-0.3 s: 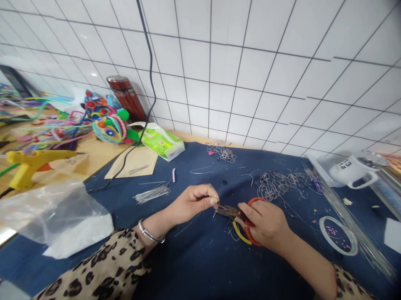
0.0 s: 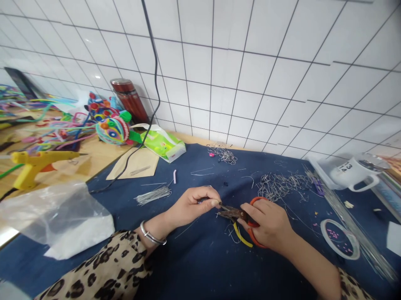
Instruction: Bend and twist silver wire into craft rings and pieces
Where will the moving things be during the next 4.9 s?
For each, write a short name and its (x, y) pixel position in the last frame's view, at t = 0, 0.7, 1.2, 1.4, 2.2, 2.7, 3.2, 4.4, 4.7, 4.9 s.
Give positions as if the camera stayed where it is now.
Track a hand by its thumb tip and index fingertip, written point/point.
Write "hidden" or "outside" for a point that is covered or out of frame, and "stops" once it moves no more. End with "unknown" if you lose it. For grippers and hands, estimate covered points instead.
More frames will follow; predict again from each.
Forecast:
red-handled scissors: (244, 217) (249, 226) (249, 226) (247, 225) (248, 226) (248, 226) (248, 225) (246, 228) (243, 230) (243, 231)
small bundle of bent silver wires: (221, 207) (219, 201) stops
right hand: (244, 220)/(242, 209) (240, 236)/(237, 233) (239, 231)/(237, 232) (238, 230)/(237, 231) (239, 232)/(237, 234) (239, 231)/(237, 234) (238, 228)/(237, 231) (234, 232)/(233, 234) (239, 230)/(232, 235) (242, 226)/(232, 235)

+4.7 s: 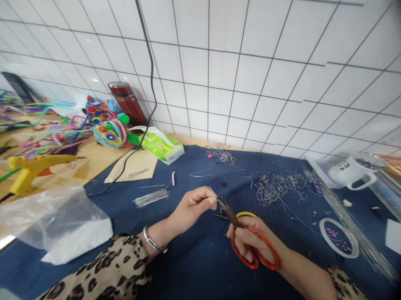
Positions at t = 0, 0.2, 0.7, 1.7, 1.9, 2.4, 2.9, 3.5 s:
red-handled scissors: (241, 231) (242, 231) (241, 233) (243, 232) (241, 232) (238, 226) (241, 229) (235, 244)
small bundle of bent silver wires: (219, 201) (219, 200) (219, 199) (214, 212) (213, 213) (214, 212) stops
right hand: (237, 230)/(230, 236) (239, 227)/(230, 236) (240, 226)/(229, 239) (233, 243)/(233, 236) (234, 241)/(237, 232) (240, 231)/(235, 215) (235, 238)/(236, 225) (236, 244)/(233, 229)

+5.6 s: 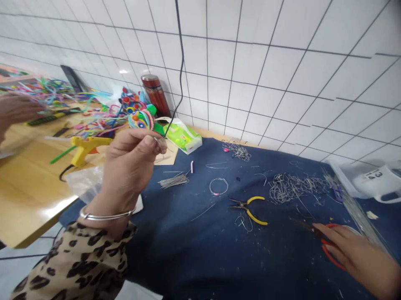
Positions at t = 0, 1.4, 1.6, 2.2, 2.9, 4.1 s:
small bundle of bent silver wires: (161, 143) (248, 202) (248, 202) (247, 203) (245, 201) (238, 194)
left hand: (154, 140)/(154, 137) (250, 199)/(250, 200) (248, 200)/(248, 199) (247, 201)/(245, 200) (246, 197)/(243, 198) (239, 190)/(238, 192)
right hand: (326, 245)/(315, 228) (250, 203)/(251, 207) (251, 203)/(251, 207) (251, 203)/(250, 206) (249, 207)/(245, 194) (255, 231)/(254, 235)

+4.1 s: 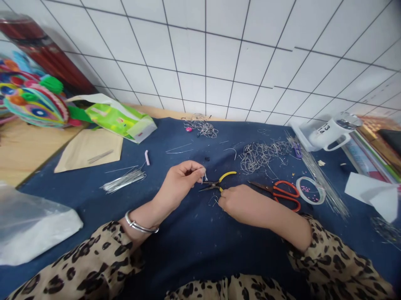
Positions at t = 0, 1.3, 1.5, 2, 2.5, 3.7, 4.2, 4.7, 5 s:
small bundle of bent silver wires: (205, 175) (215, 190) (215, 190) (215, 187) (215, 183) (212, 177) (214, 182) (217, 188) (218, 188)
left hand: (204, 170)/(205, 172) (218, 187)/(216, 190) (218, 186)/(217, 191) (217, 185)/(215, 187) (215, 181)/(213, 184) (210, 173)/(210, 177) (212, 177)/(212, 181) (218, 185)/(217, 191) (219, 188)/(217, 192)
right hand: (228, 206)/(228, 209) (225, 187)/(223, 191) (224, 189)/(221, 191) (221, 183)/(218, 183) (220, 183)/(220, 185) (224, 196)/(223, 198) (225, 184)/(220, 186) (224, 188)/(220, 191) (222, 183)/(219, 185)

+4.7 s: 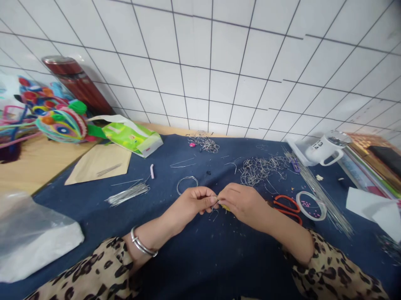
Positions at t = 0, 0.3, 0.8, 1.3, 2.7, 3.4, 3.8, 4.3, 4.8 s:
small bundle of bent silver wires: (217, 201) (218, 201) (217, 197) (215, 194) (215, 194) (215, 198) (215, 199) (218, 192) (215, 184)
left hand: (218, 198)/(218, 204) (219, 201)/(217, 205) (218, 197)/(217, 202) (214, 193)/(215, 195) (215, 193)/(214, 201) (216, 197)/(216, 203) (215, 201)/(216, 207) (215, 198)/(217, 203) (210, 190)/(212, 194)
right hand: (224, 201)/(221, 204) (222, 196)/(219, 199) (220, 194)/(218, 200) (219, 199)/(212, 189) (220, 195)/(218, 197) (221, 197)/(214, 199) (221, 196)/(213, 199) (225, 191)/(220, 186) (219, 199)/(216, 201)

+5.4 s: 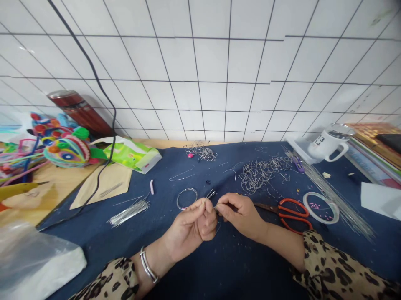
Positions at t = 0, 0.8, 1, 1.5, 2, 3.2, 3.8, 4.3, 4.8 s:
small bundle of bent silver wires: (211, 197) (212, 204) (212, 206) (210, 207) (211, 206) (214, 203) (213, 205) (214, 205) (214, 200)
left hand: (206, 204)/(209, 210) (206, 206)/(204, 216) (206, 205)/(205, 215) (206, 203)/(205, 215) (207, 204)/(206, 215) (208, 203)/(209, 218) (209, 205)/(211, 220) (209, 205)/(211, 219) (207, 202)/(210, 212)
right hand: (219, 207)/(217, 211) (216, 219)/(212, 201) (216, 217)/(213, 203) (216, 215)/(211, 200) (217, 212)/(211, 201) (217, 208)/(214, 194) (217, 207)/(213, 205) (217, 209)/(212, 202) (257, 186)/(253, 181)

